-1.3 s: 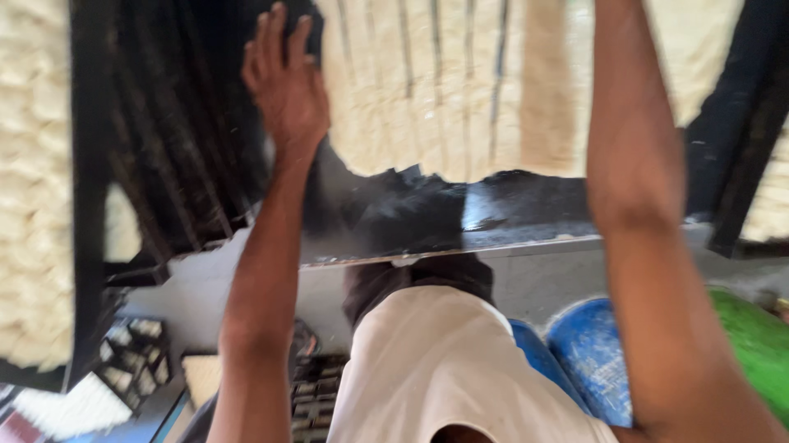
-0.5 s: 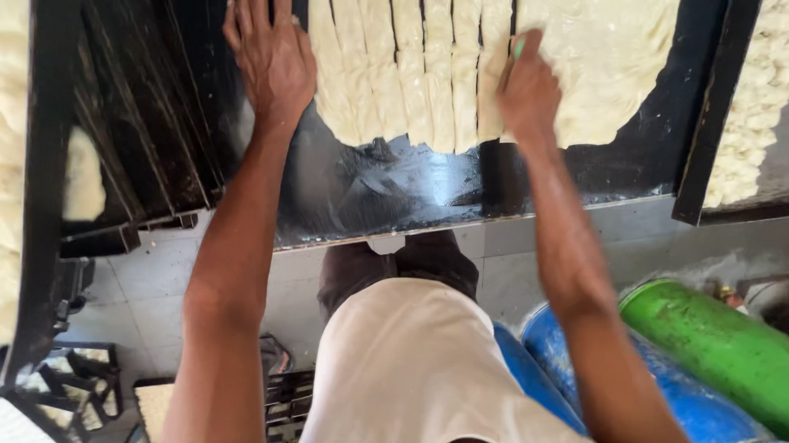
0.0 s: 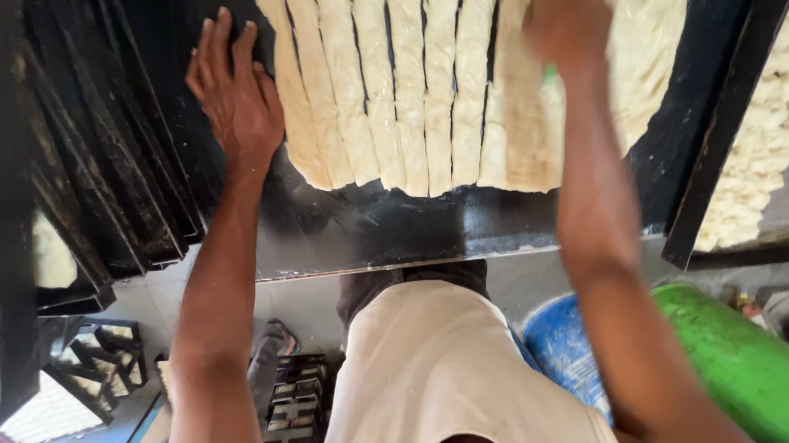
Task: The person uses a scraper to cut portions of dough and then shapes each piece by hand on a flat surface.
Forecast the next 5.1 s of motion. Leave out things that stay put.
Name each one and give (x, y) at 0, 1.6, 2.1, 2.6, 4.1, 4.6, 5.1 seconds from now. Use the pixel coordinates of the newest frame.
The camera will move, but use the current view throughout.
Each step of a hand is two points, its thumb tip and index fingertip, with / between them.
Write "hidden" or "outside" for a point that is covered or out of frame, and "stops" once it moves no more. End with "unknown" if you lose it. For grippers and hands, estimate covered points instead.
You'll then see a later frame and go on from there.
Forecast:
green-handled dough scraper: (549, 71) hidden hidden hidden (616, 164) hidden hidden
left hand: (255, 53)/(250, 16) (259, 56)/(257, 20) (268, 53)/(274, 15) (277, 49)/(279, 12) (286, 77)/(290, 38) (279, 67)/(275, 28) (294, 68)/(291, 28)
right hand: (537, 1)/outside (556, 79)/(565, 63) unknown

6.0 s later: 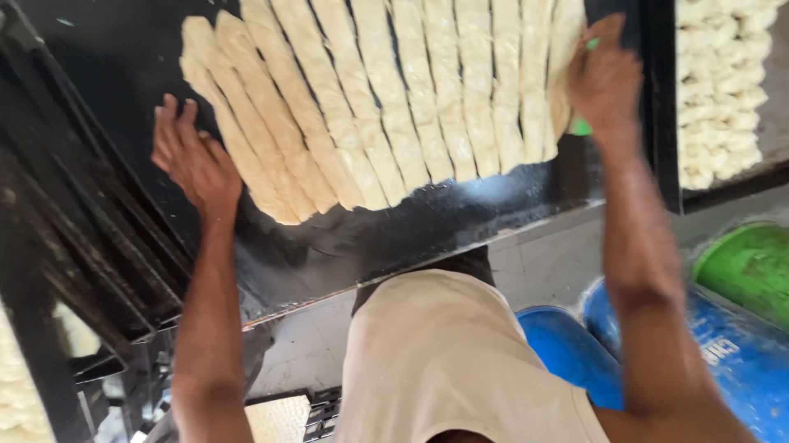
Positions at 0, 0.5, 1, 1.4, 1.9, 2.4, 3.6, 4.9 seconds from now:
green-handled dough scraper: (583, 89) hidden hidden hidden hidden hidden (575, 38) hidden
long dough strip: (387, 89) (387, 89) (387, 89) (387, 89) (387, 89) (387, 89) (387, 89) (457, 211)
left hand: (201, 138)/(189, 108) (186, 142)/(171, 107) (189, 136)/(181, 107) (216, 145)/(205, 117) (221, 135)/(206, 110) (221, 138)/(203, 119) unknown

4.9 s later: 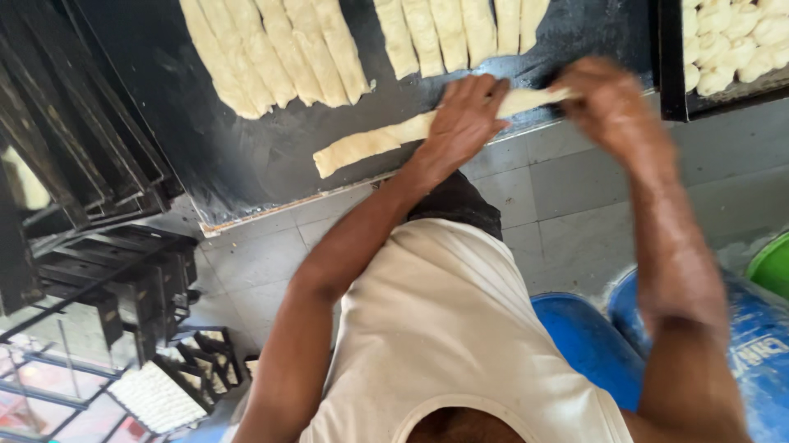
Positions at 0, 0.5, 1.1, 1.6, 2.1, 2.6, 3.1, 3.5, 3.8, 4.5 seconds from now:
green-handled dough scraper: hidden hidden hidden hidden hidden hidden (313, 130) (257, 149) (287, 126) (406, 66)
long dough strip: (434, 124) (465, 111) (516, 92) (527, 94) (501, 116) (477, 102) stops
small dough piece: hidden hidden hidden hidden hidden hidden hidden hidden (284, 173) (237, 153)
left hand: (511, 127)/(508, 73) (443, 133)/(438, 105) (407, 147)/(403, 115) (359, 163)/(357, 119) (335, 182)/(322, 145) (309, 181)/(292, 149) (281, 213)/(230, 178) (291, 208)/(256, 174) (291, 181)/(278, 161) (252, 166)/(238, 143)
right hand: (552, 99)/(543, 84) (487, 157)/(534, 74) (431, 175)/(460, 101) (366, 208)/(387, 134) (412, 49)/(415, 33) outside (298, 116)/(306, 65) (283, 151)/(266, 121) (317, 128)/(292, 104) (430, 75)/(421, 48)

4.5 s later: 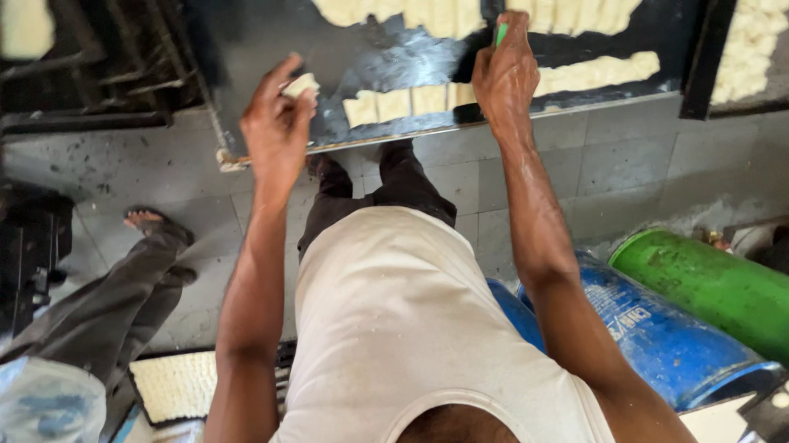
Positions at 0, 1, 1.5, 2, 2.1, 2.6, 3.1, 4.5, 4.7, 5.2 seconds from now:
green-handled dough scraper: (501, 39) (679, 37) outside outside stops
small dough piece: (300, 86) (508, 95) (521, 79) (559, 62) (554, 61) (580, 86) (583, 85) hidden hidden hidden
small dough piece: hidden hidden (701, 61) (701, 61) (701, 61) (701, 61) (701, 61) (701, 61) (693, 61) outside
small dough piece: hidden hidden (714, 59) (714, 59) (714, 59) (714, 59) (714, 59) (714, 59) (714, 59) (677, 11)
left hand: (313, 103)/(303, 75) (519, 109)/(509, 68) (520, 89)/(519, 56) (561, 67)/(564, 46) (557, 65)/(557, 46) (576, 89)/(591, 65) (567, 87)/(587, 74) (684, 3)/outside (651, 85)/(669, 64) outside
right hand: (500, 56)/(513, 27) (680, 45)/(712, 14) (752, 33)/outside (730, 15)/(736, 10) (715, 48)/(723, 32) (600, 96)/(606, 82) (596, 96)/(620, 71) unknown

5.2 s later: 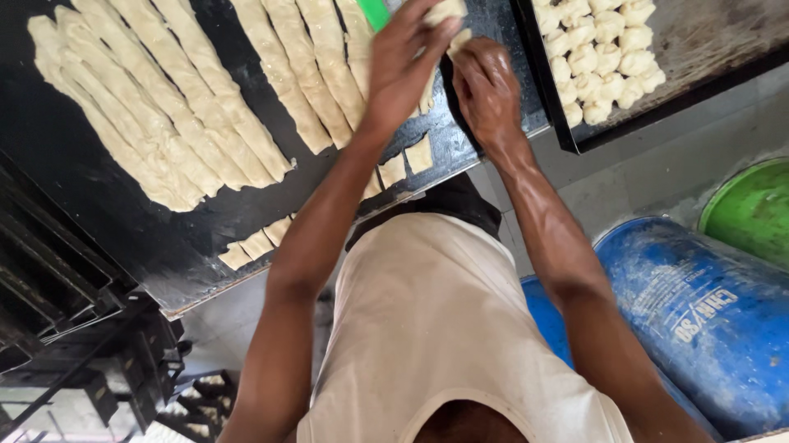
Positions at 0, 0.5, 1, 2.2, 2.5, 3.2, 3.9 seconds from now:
small dough piece: (445, 11) (492, 78) (421, 164) hidden hidden hidden hidden
small dough piece: (461, 42) (476, 57) (491, 72) (491, 72) (491, 72) hidden hidden
small dough piece: (419, 155) (419, 155) (419, 155) (419, 155) (451, 145) (420, 178) (396, 193)
left hand: (449, 31)/(453, 5) (497, 76)/(507, 58) (418, 159)/(435, 139) outside (448, 171)/(455, 146) (422, 160)/(428, 138) (408, 201)/(418, 183)
right hand: (464, 81)/(463, 66) (508, 140)/(509, 125) (430, 184)/(422, 173) unknown

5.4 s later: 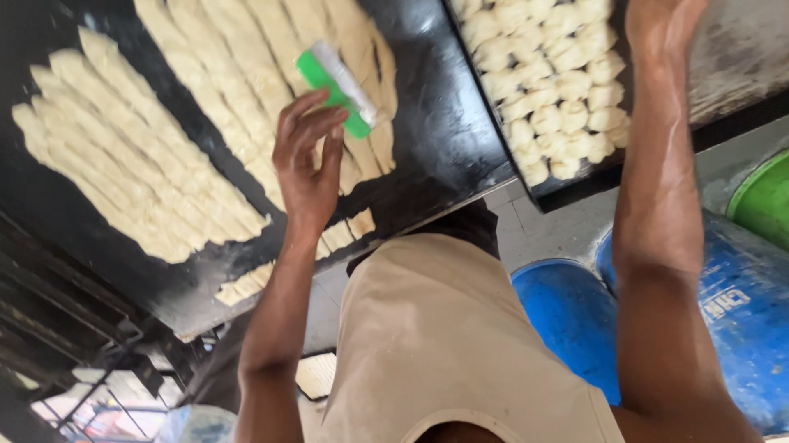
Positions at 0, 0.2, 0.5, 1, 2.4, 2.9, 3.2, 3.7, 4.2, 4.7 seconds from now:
small dough piece: (361, 223) (357, 225) (345, 237) (293, 273) (300, 298) (388, 232) hidden hidden hidden hidden
small dough piece: (338, 235) (338, 235) (338, 235) hidden hidden hidden hidden (329, 235) (316, 230) (318, 261)
left hand: (345, 138)/(352, 120) (368, 234)/(369, 218) (349, 221)/(359, 213) (329, 241)/(330, 221) (348, 260)/(346, 245) (410, 195)/(423, 184) (409, 135)/(429, 117) (333, 248)/(336, 230) (324, 240)/(329, 224) (326, 258)/(326, 231)

